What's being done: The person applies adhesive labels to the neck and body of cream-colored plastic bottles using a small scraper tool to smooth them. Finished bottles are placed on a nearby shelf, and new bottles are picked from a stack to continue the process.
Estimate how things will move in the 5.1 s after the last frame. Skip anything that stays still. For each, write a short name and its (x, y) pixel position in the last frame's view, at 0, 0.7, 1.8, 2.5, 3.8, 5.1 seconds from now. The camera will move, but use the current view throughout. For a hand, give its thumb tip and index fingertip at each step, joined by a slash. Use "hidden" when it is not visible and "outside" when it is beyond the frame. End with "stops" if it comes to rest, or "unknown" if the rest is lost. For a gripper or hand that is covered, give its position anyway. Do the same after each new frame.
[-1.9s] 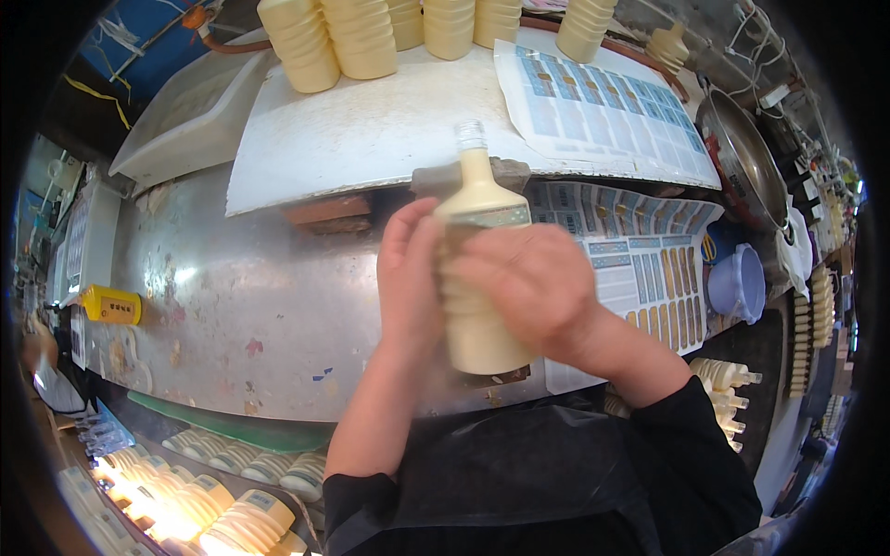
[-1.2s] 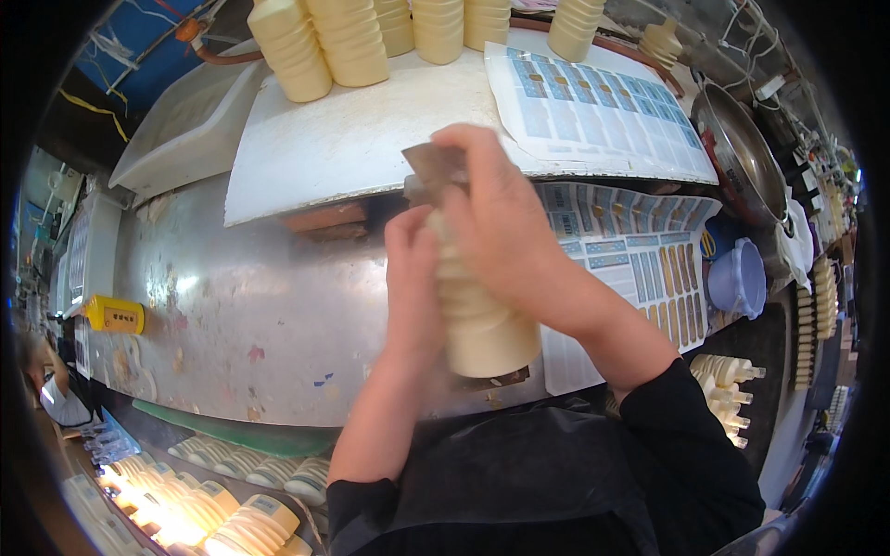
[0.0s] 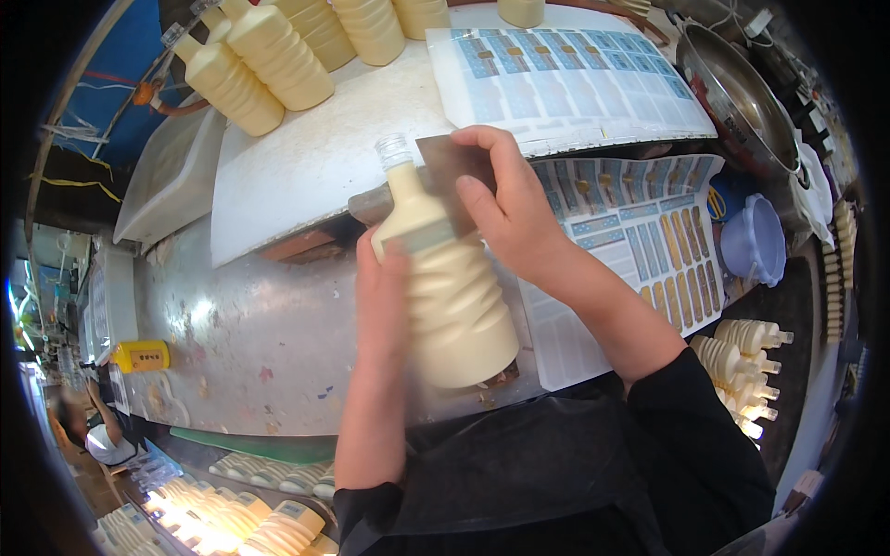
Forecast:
flat brown scraper: (452, 177) (431, 181) (522, 275) (500, 283) (499, 291) (501, 296)
left hand: (378, 239)/(396, 226) (364, 241)/(418, 223) (426, 231)/(388, 202) (442, 229)/(384, 206) (417, 237)/(422, 219) (420, 235)/(413, 214)
right hand: (464, 185)/(460, 141) (445, 180)/(440, 138) (481, 193)/(473, 222) (442, 218)/(445, 243) (472, 231)/(469, 224) (464, 226)/(462, 205)

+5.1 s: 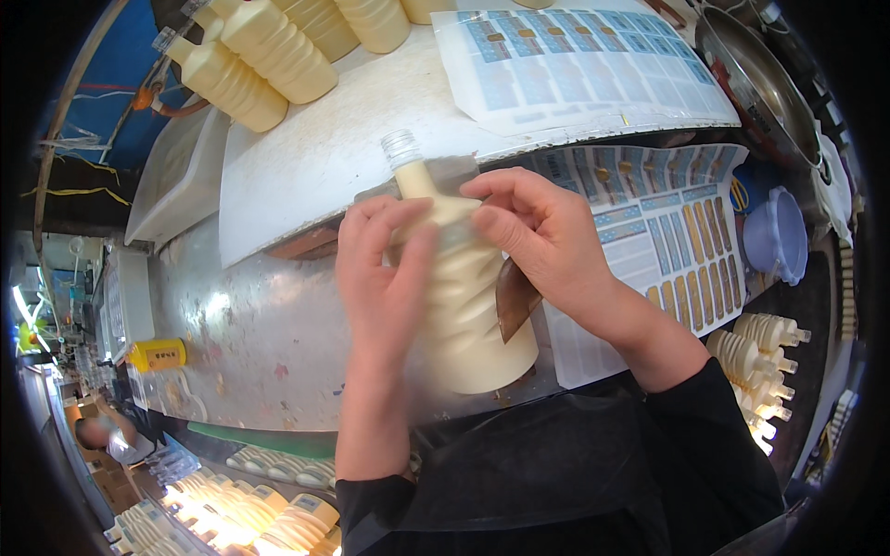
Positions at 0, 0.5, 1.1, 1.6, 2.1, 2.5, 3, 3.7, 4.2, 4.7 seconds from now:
flat brown scraper: (516, 297) (521, 304) (515, 306) (514, 316) (520, 301) (513, 308) (513, 319) (512, 295) (521, 300) (522, 287)
left hand: (430, 232)/(422, 210) (435, 235)/(425, 211) (441, 242)/(429, 210) (430, 241)/(429, 211) (445, 245)/(433, 207) (448, 255)/(437, 209) (437, 241)/(431, 202) (433, 238)/(425, 200) (445, 233)/(399, 194) (440, 233)/(397, 195)
right hand: (475, 223)/(473, 200) (481, 227)/(480, 190) (485, 227)/(478, 192) (477, 228)/(469, 188) (484, 224)/(483, 183) (489, 226)/(483, 185) (486, 231)/(478, 189) (464, 220)/(470, 193) (478, 218)/(465, 204) (471, 207)/(463, 203)

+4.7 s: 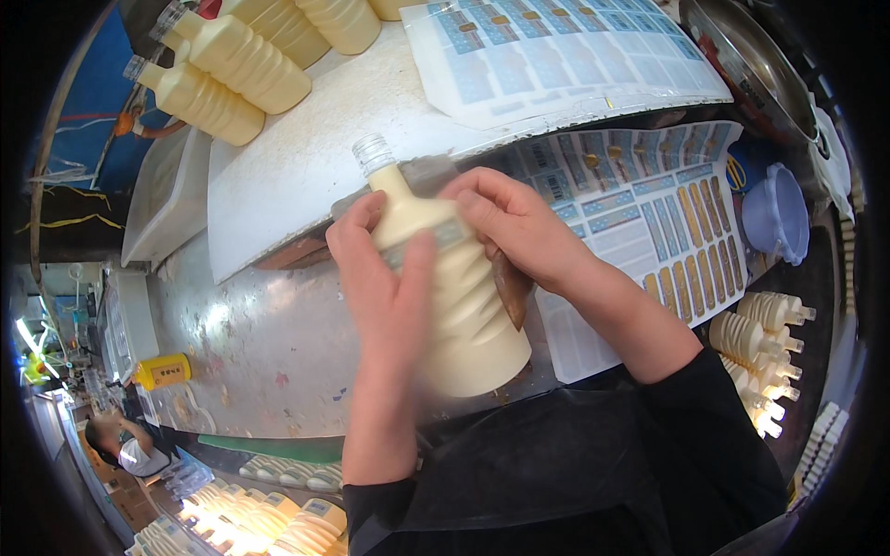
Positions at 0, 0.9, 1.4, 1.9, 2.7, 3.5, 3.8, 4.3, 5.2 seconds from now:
flat brown scraper: (510, 285) (504, 291) (505, 293) (505, 296) (517, 285) (502, 290) (508, 292) (465, 190) (462, 153)
blue-gray strip label: (431, 240) (429, 240) (426, 241) (428, 242) (429, 241) (429, 238) (429, 240) (413, 246) (413, 246)
left hand: (421, 236)/(376, 199) (421, 235)/(376, 200) (407, 233)/(376, 200) (406, 234)/(376, 202) (403, 236)/(376, 202) (415, 234)/(377, 200) (403, 235)/(376, 202) (438, 298)/(392, 249) (440, 314)/(384, 259)
right hand: (452, 206)/(444, 202) (447, 217)/(446, 207) (439, 226)/(450, 210) (444, 222)/(449, 212) (450, 220)/(444, 203) (444, 205)/(439, 203) (448, 214)/(440, 207) (462, 159)/(439, 136) (465, 149)/(460, 108)

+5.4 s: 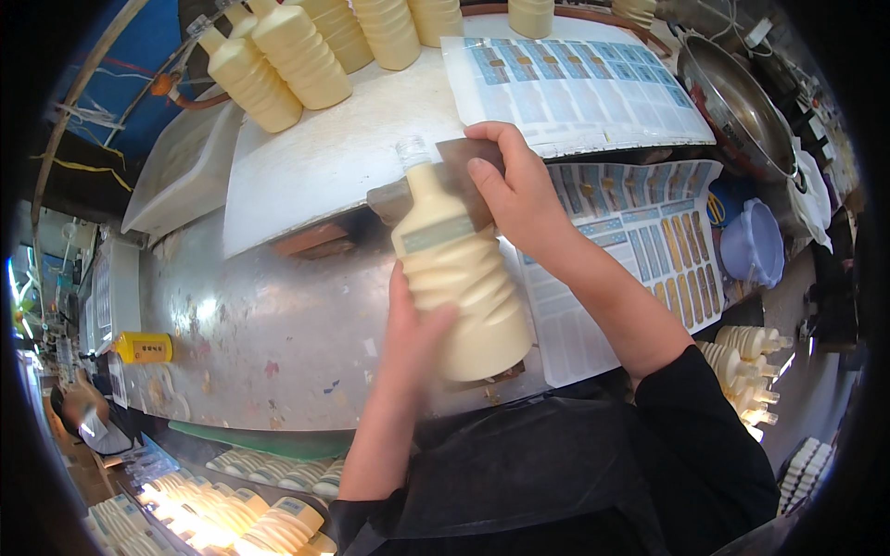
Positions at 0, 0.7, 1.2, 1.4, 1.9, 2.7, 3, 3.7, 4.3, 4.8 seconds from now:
flat brown scraper: (469, 175) (473, 174) (463, 173) (519, 201) (600, 249) (582, 283) (573, 298) (554, 397) (533, 374) (543, 372)
blue rectangular barcode label: hidden hidden hidden hidden hidden hidden (531, 237) (483, 335) stops
left hand: (454, 301)/(416, 251) (457, 303)/(397, 247) (464, 334)/(391, 281) (459, 338)/(388, 278) (470, 356)/(400, 296) (479, 357)/(407, 297) (465, 354)/(410, 305) (469, 337)/(421, 293) (465, 337)/(413, 294) (459, 341)/(409, 293)
right hand: (476, 164)/(472, 134) (480, 162)/(477, 133) (472, 174)/(477, 139) (419, 262)/(405, 242) (596, 197)/(595, 207) (563, 183)/(560, 180) (541, 244)/(532, 228) (524, 335)/(534, 304) (493, 327)/(514, 275) (496, 327)/(508, 278)

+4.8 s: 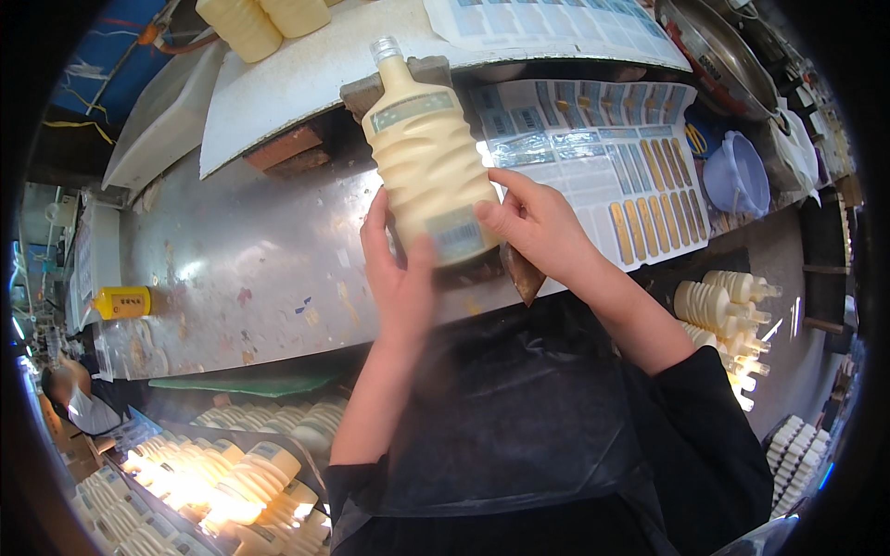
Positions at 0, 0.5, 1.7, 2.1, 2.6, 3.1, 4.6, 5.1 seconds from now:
flat brown scraper: (524, 272) (520, 278) (521, 254) (459, 223) (462, 221) (491, 187) (493, 202) (491, 230)
left hand: (433, 238)/(381, 193) (441, 242)/(381, 194) (454, 242)/(383, 192) (430, 238)/(387, 195) (428, 225)/(380, 194) (425, 210)/(381, 192) (442, 239)/(382, 206) (436, 251)/(405, 216)
right hand: (471, 217)/(483, 177) (467, 228)/(483, 175) (489, 200)/(489, 170) (486, 232)/(474, 212) (482, 230)/(477, 192) (510, 199)/(502, 169) (508, 198)/(504, 164) (473, 285)/(465, 276)

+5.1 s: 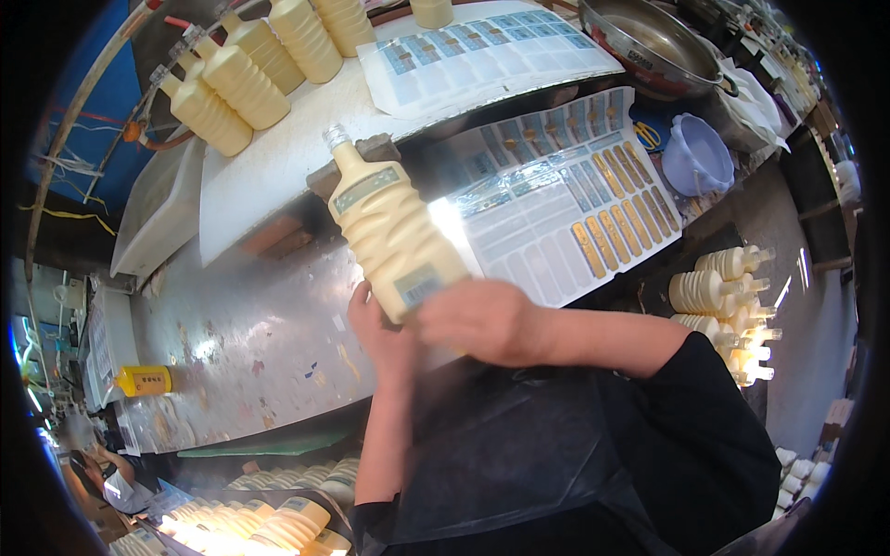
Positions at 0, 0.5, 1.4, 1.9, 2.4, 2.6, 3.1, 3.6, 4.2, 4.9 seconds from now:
flat brown scraper: (455, 279) (458, 304) (570, 343) (604, 343) (603, 318) (548, 281) (446, 224) (448, 229) stops
gold strip label: (588, 250) (588, 250) (555, 267) (553, 280) (566, 281) (490, 256) (367, 197) stops
left hand: (419, 305)/(386, 279) (419, 298)/(359, 274) (425, 302)/(402, 261) (416, 307)/(380, 267) (435, 305)/(378, 266) (421, 291)/(353, 255) (347, 219)/(330, 207) (351, 204)/(338, 199) (350, 200)/(339, 192) (358, 197)/(342, 193)
right hand: (446, 331)/(435, 324) (485, 296)/(473, 282) (559, 301)/(543, 274) (587, 300)/(592, 298) (582, 276)/(583, 281) (497, 232)/(501, 240) (392, 176)/(397, 177) (396, 180)/(407, 186) (383, 187)/(396, 174) (386, 188)/(391, 179)

